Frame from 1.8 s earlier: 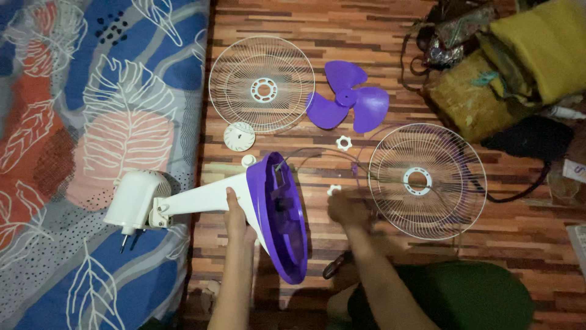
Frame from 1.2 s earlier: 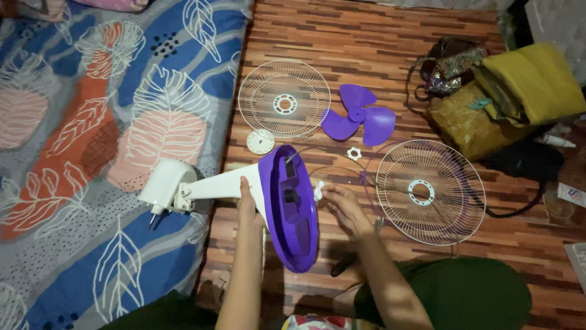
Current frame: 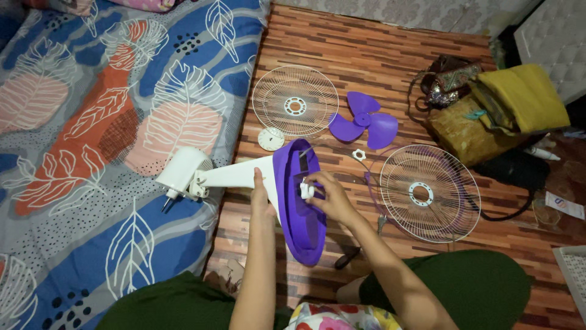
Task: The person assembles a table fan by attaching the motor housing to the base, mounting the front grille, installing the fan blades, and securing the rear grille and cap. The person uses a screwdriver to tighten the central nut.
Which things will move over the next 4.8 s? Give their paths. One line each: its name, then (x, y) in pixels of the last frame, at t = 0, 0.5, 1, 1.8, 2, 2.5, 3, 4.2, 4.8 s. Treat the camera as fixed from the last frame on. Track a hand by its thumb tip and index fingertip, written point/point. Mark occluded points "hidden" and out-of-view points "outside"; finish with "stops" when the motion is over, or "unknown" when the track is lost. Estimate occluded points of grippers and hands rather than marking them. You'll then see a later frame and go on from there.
right hand: (308, 203)/(307, 182) (305, 194)/(311, 184) (307, 185)/(312, 168) (308, 179)/(310, 194) (317, 176)/(312, 172) (323, 195)/(311, 190) (321, 202)/(303, 192) (321, 192)/(301, 181) (323, 206)/(308, 199)

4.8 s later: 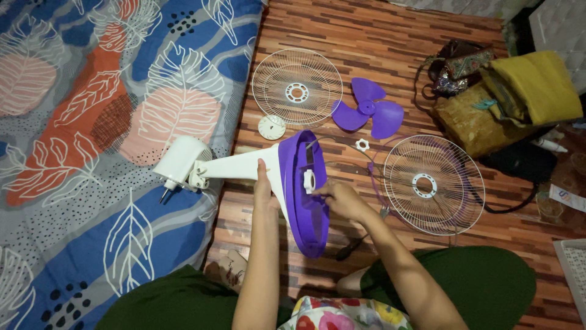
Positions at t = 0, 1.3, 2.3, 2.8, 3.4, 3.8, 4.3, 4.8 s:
right hand: (328, 201)/(312, 193) (327, 202)/(312, 195) (327, 189)/(311, 174) (326, 204)/(309, 193) (306, 197)/(309, 170) (308, 192)/(308, 173) (305, 189)/(310, 173) (305, 187)/(310, 175)

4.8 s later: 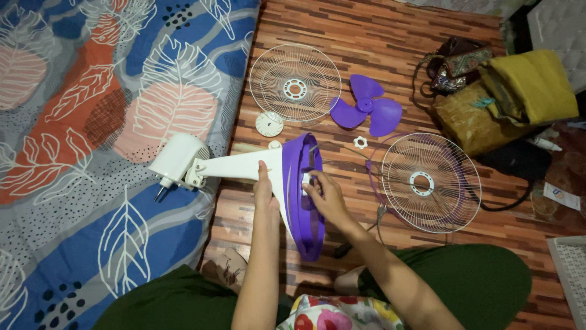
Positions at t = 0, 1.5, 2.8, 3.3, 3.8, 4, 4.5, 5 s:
white table fan body with purple base: (252, 166) (267, 187) (259, 171) (267, 174) (273, 185) (270, 189) (273, 181) (283, 176)
left hand: (260, 162)/(276, 164) (233, 176)/(246, 172) (251, 160)/(244, 155) (280, 160)/(268, 156) (286, 173)/(270, 163) (278, 175)/(268, 167) (281, 172)/(269, 167) (292, 177)/(288, 169)
right hand: (304, 186)/(309, 173) (317, 209)/(328, 183) (329, 192)/(327, 171) (325, 211)/(325, 193) (326, 191)/(324, 193) (321, 187)/(314, 193) (316, 179)/(316, 180) (322, 171)/(317, 160)

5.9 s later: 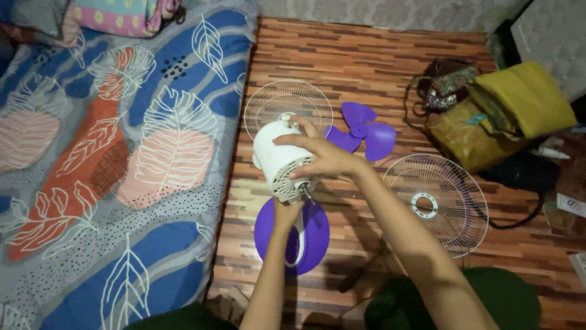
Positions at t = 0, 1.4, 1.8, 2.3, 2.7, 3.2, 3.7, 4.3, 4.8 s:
white table fan body with purple base: (289, 200) (290, 199) (288, 193) (293, 190) (295, 186) stops
grey power cord with plug: (362, 184) (362, 184) (362, 184) (362, 184) (362, 184) (362, 184) (362, 184) (362, 184) (390, 231)
left hand: (304, 199)/(297, 185) (300, 191)/(291, 175) (301, 179)/(296, 165) (304, 181)/(297, 167) (308, 178)/(306, 168) (304, 181)/(300, 167) (300, 180)/(293, 164) (303, 205)/(281, 197) (345, 229)/(344, 228)
right hand: (293, 180)/(276, 144) (283, 159)/(279, 133) (286, 143)/(282, 121) (291, 149)/(287, 124) (296, 140)/(295, 119) (292, 138)/(295, 120) (331, 156)/(329, 146) (395, 219)/(396, 213) (381, 243)/(388, 234)

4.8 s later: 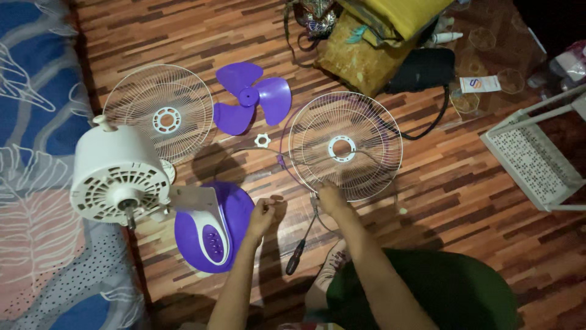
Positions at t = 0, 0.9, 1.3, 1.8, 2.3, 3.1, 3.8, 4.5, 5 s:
round white wire fan grille: (345, 148) (345, 148) (345, 148) (345, 148) (339, 144) (312, 112) (279, 103) (249, 114) (202, 176)
grey power cord with plug: (320, 183) (366, 162) (307, 190) (274, 210) (273, 215) (335, 223) stops
left hand: (274, 206)/(274, 204) (274, 204)/(274, 204) (279, 178)/(288, 181) (247, 176)/(255, 174) (252, 187)/(259, 186) (307, 169)/(311, 169) (220, 161)/(217, 139) (161, 207)/(147, 171) (63, 274)/(55, 231)
right hand: (315, 201)/(319, 189) (368, 172)/(372, 172) (306, 195)/(304, 198) (360, 165)/(373, 163) (365, 173)/(366, 176) (362, 150)/(359, 151) (348, 137)/(342, 129) (333, 130)/(326, 117) (304, 126)/(305, 99)

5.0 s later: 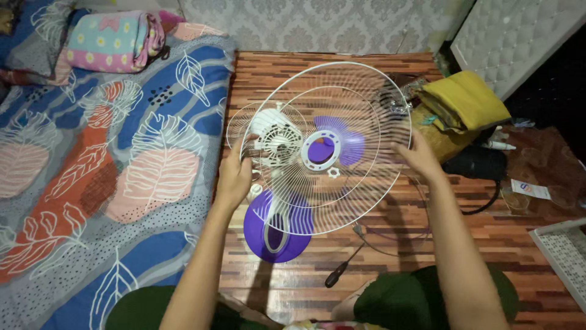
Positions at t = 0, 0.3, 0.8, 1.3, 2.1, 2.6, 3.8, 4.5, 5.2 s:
round white wire fan grille: (323, 148) (321, 170) (319, 178) (323, 169) (373, 174) (365, 188) (370, 205) (365, 191) (365, 191)
round white wire fan grille: (267, 135) (267, 135) (267, 135) (267, 135) (267, 135) (267, 135) (270, 140) (309, 120) (374, 160)
left hand: (247, 161)/(254, 138) (258, 153)/(267, 129) (266, 147)/(274, 128) (250, 160)/(252, 149) (319, 193)/(311, 175) (319, 202)/(318, 192) (278, 174)/(278, 173) (304, 165)/(304, 165) (319, 196)/(319, 187)
right hand: (393, 143)/(398, 128) (373, 135)/(382, 99) (374, 123)/(367, 117) (394, 125)/(389, 124) (419, 189)/(415, 189) (411, 193)/(412, 192) (413, 218)/(415, 219) (415, 191)/(417, 191) (436, 162)/(431, 161)

